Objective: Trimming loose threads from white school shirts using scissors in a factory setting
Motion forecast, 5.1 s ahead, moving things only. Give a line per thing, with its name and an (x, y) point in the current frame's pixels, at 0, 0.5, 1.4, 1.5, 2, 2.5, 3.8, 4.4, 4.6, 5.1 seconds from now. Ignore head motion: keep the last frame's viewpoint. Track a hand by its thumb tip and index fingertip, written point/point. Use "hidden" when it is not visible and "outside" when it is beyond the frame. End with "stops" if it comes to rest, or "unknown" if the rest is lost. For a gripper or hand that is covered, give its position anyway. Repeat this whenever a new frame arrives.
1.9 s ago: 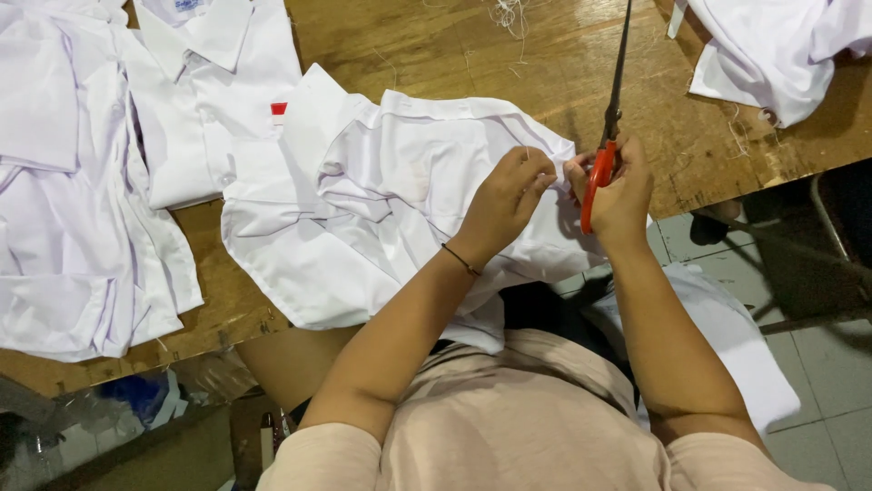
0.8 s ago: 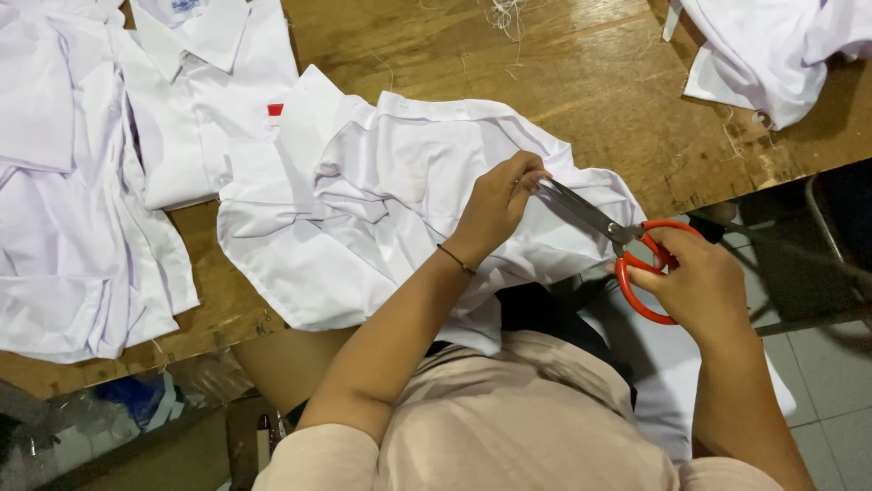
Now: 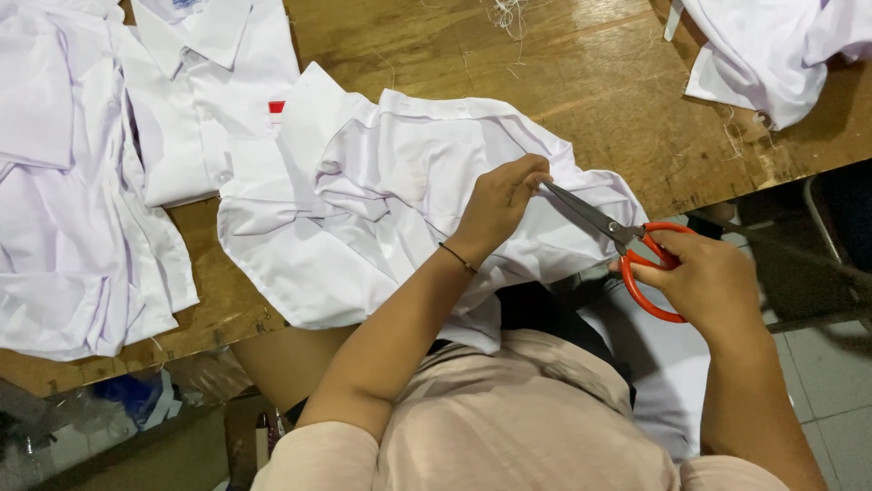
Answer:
red-handled scissors: (623, 236) (660, 218) (610, 117) stops
white school shirt with crest patch: (406, 214) (409, 215) (422, 215) (422, 215) (425, 220) (435, 224) (459, 216) (441, 213) (434, 217) (414, 219)
left hand: (536, 175)/(547, 181) (519, 159)/(524, 164) (519, 167)/(521, 143) (525, 164)/(527, 141) (528, 132)/(522, 137) (545, 134)/(535, 122) (488, 51)/(487, 75) (607, 182)/(600, 169) (580, 201)/(575, 189) (561, 229)/(554, 218)
right hand: (619, 270)/(654, 247) (639, 248)/(669, 243) (617, 148)/(632, 125) (617, 147)/(635, 121) (587, 179)/(593, 160) (613, 174)/(619, 167) (681, 154)/(683, 157) (638, 186)/(637, 183) (642, 189)/(638, 189) (581, 226)/(584, 221)

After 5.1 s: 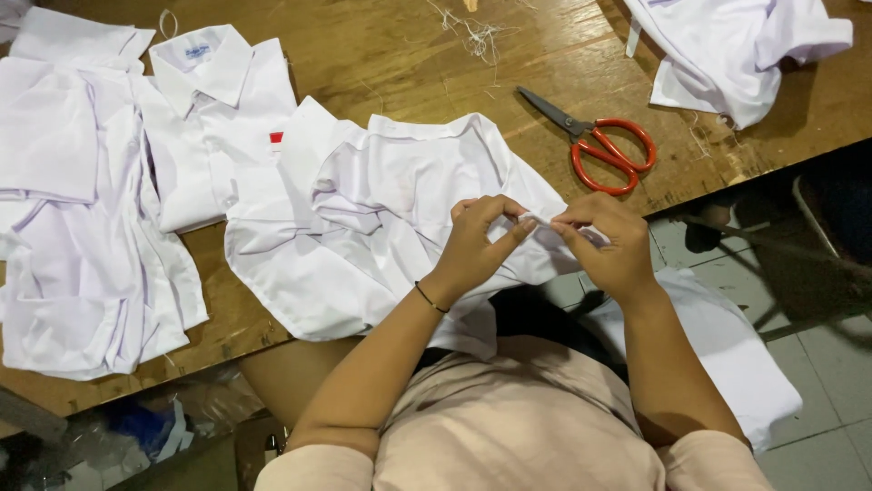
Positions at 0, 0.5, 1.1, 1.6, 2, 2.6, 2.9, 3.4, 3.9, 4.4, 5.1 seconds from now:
white school shirt with crest patch: (399, 225) (394, 225) (390, 226) (392, 223) (397, 223) (397, 221) (395, 224) (390, 224) (387, 225) (380, 225) (433, 224)
left hand: (534, 227)/(527, 218) (506, 237)/(507, 226) (518, 261)/(509, 221) (510, 248)/(502, 228) (496, 234)/(496, 219) (493, 247)/(503, 231) (486, 236)/(496, 221) (463, 224)/(463, 211) (455, 222)/(457, 208) (465, 217)/(470, 204) (315, 177)/(268, 115)
right hand: (551, 222)/(553, 217) (527, 255)/(536, 237) (524, 237)/(525, 231) (584, 218)/(587, 220) (619, 198)/(613, 207) (558, 228)/(559, 195) (552, 259)/(553, 232) (517, 255)/(520, 225) (513, 255)/(512, 248) (529, 245)/(533, 232) (623, 153)/(632, 138)

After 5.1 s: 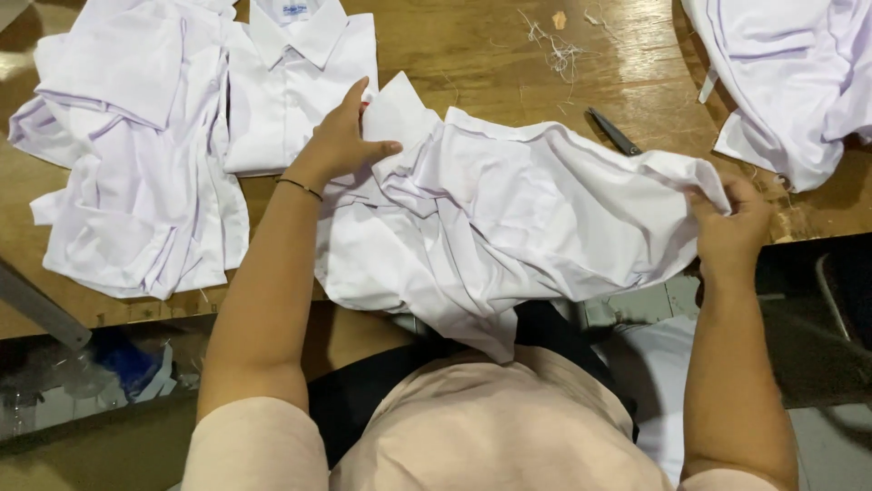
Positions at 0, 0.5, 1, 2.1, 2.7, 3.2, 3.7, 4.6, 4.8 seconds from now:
white school shirt with crest patch: (490, 218) (482, 182) (476, 235) (447, 232) (446, 231) (452, 215) (443, 233) (459, 214) (452, 226)
left hand: (398, 148)/(365, 82) (228, 56)/(216, 73) (261, 231)/(258, 227) (248, 146)/(244, 161) (278, 157)/(270, 160) (242, 129)/(235, 139) (275, 159)/(268, 155) (278, 152)/(264, 143) (319, 189)/(295, 149)
right hand: (689, 188)/(702, 175) (796, 139)/(820, 115) (721, 183)/(710, 170) (710, 162)/(711, 162) (605, 211)/(610, 164) (662, 169)/(661, 159) (621, 165)/(637, 152) (703, 107)/(689, 99) (681, 129)/(658, 126)

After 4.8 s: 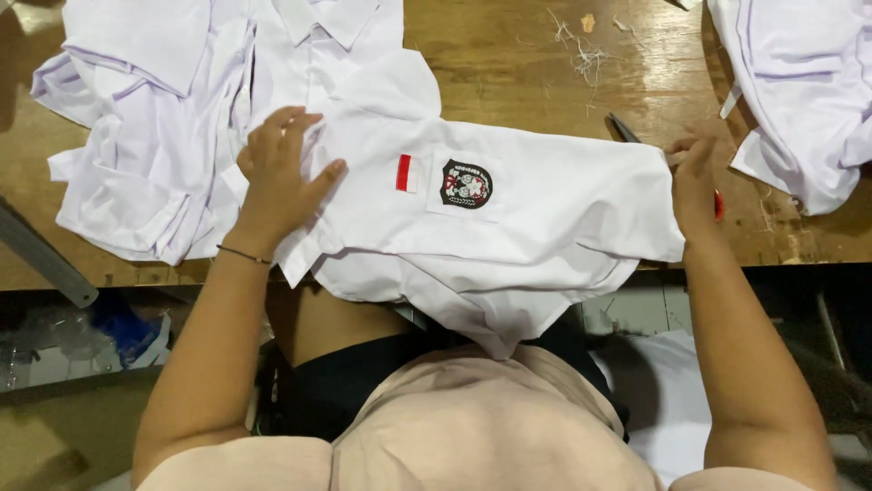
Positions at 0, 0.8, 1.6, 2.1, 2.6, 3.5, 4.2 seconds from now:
left hand: (339, 166)/(319, 124) (419, 261)/(421, 230) (375, 251)/(403, 245) (339, 107)/(328, 91) (328, 96)/(321, 109) (500, 227)/(484, 168) (477, 194)/(469, 153)
right hand: (701, 138)/(678, 135) (585, 238)/(605, 197) (637, 281)/(607, 269) (667, 170)/(665, 157) (659, 162)/(663, 164) (518, 185)/(517, 172) (558, 110)/(559, 81)

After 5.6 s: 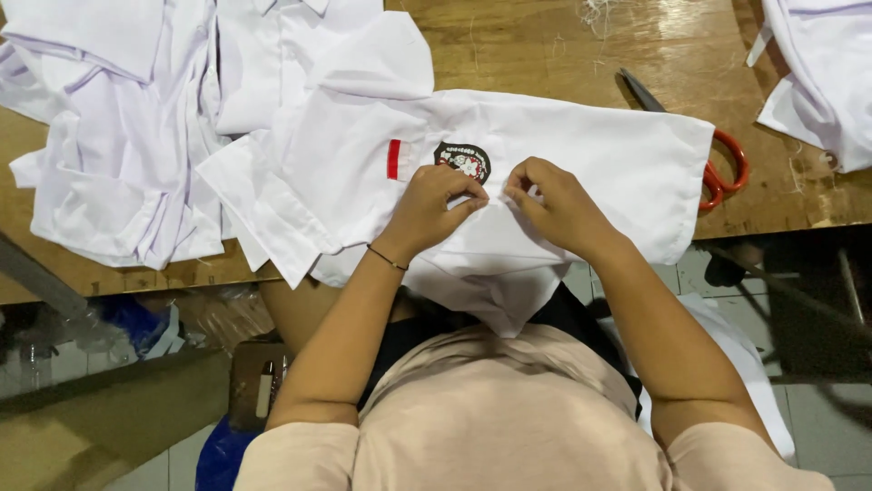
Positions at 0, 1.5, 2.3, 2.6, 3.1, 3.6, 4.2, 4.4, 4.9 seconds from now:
red-handled scissors: (658, 109) (671, 174) (543, 217) (542, 217) (544, 219) (591, 185) (598, 172) stops
white school shirt with crest patch: (463, 184) (451, 191) (446, 195) (446, 196) (449, 195) (453, 188) stops
left hand: (483, 207)/(485, 201) (465, 179)/(464, 179) (463, 182)/(462, 177) (463, 182)/(462, 178) (463, 181)/(461, 178) (461, 187)/(464, 191) (490, 79)/(498, 79) (484, 84)/(498, 55) (500, 189)/(504, 174)
right hand: (513, 193)/(516, 191) (653, 205)/(676, 191) (559, 243)/(566, 210) (560, 242)/(566, 212) (559, 242)/(564, 214) (579, 216)/(605, 197) (583, 199)/(615, 189) stops

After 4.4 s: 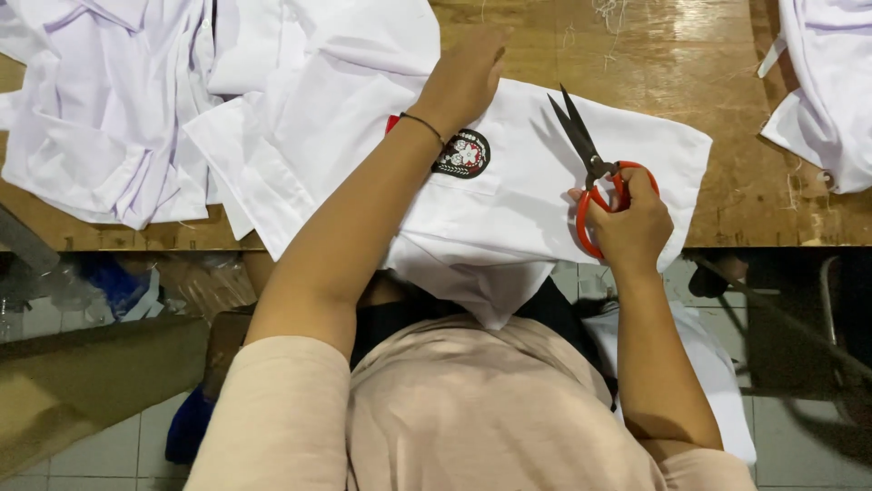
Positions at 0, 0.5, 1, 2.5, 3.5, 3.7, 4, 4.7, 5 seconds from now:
red-handled scissors: (598, 169) (598, 168) (595, 170) (597, 171) (578, 157) (569, 141) (555, 135) (574, 110) (615, 88)
left hand: (493, 65)/(511, 36) (499, 177)/(505, 161) (499, 175)/(500, 174) (442, 109)/(447, 86) (452, 79)/(451, 90) (450, 75)/(448, 86) (449, 74)/(448, 89) (441, 66)/(436, 91) (452, 86)/(453, 73)
right hand: (574, 194)/(613, 189) (580, 194)/(611, 183) (587, 199)/(609, 183) (573, 195)/(614, 193) (560, 186)/(595, 176) (556, 175)/(590, 158) (543, 167)/(578, 147) (556, 139)/(596, 131) (602, 111)/(623, 117)

